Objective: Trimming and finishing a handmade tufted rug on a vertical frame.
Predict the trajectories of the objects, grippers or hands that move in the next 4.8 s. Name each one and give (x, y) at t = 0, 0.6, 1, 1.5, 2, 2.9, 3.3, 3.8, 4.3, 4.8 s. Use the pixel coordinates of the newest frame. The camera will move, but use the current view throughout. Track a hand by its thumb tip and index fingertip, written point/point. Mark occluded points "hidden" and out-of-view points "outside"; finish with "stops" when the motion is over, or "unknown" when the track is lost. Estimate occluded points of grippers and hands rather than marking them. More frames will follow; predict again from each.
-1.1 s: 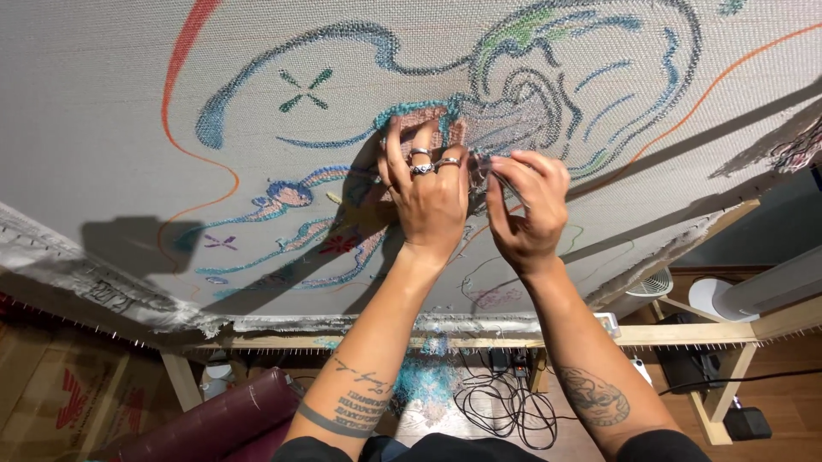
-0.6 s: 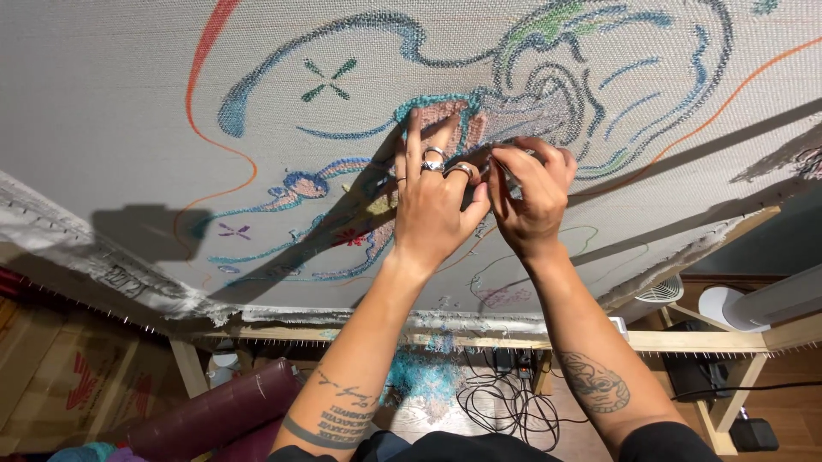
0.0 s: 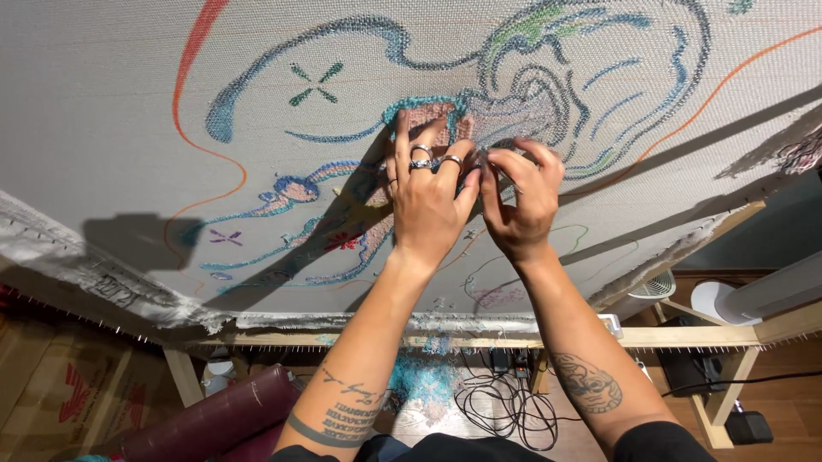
small metal tweezers: (498, 171) (495, 171) (505, 173) (517, 174) (509, 175) (504, 179) (514, 184) (523, 186) stops
right hand: (483, 163)/(488, 151) (478, 161)/(483, 149) (490, 163)/(495, 152) (502, 161)/(502, 155) (495, 162)/(494, 151) (490, 160)/(489, 152) (499, 169)/(500, 163) (508, 172)/(508, 167) (512, 165)/(510, 158) (507, 165)/(505, 159)

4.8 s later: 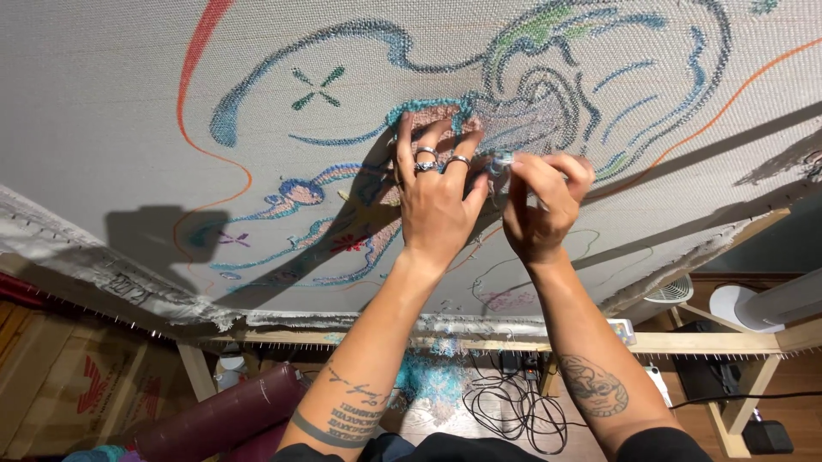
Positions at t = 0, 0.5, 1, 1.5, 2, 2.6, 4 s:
small metal tweezers: (527, 182) (522, 187) (519, 189) (538, 181) (546, 179) (526, 187) (525, 184)
left hand: (484, 176)/(481, 135) (485, 177)/(482, 137) (488, 177)/(483, 143) (495, 156)/(492, 151) (494, 157)/(489, 155) (492, 185)/(481, 179) (494, 172)/(498, 137)
right hand: (510, 166)/(508, 160) (510, 169)/(505, 164) (501, 171)/(498, 164) (517, 180)/(528, 167) (523, 181)/(530, 164) (507, 168)/(507, 155) (507, 168)/(508, 160)

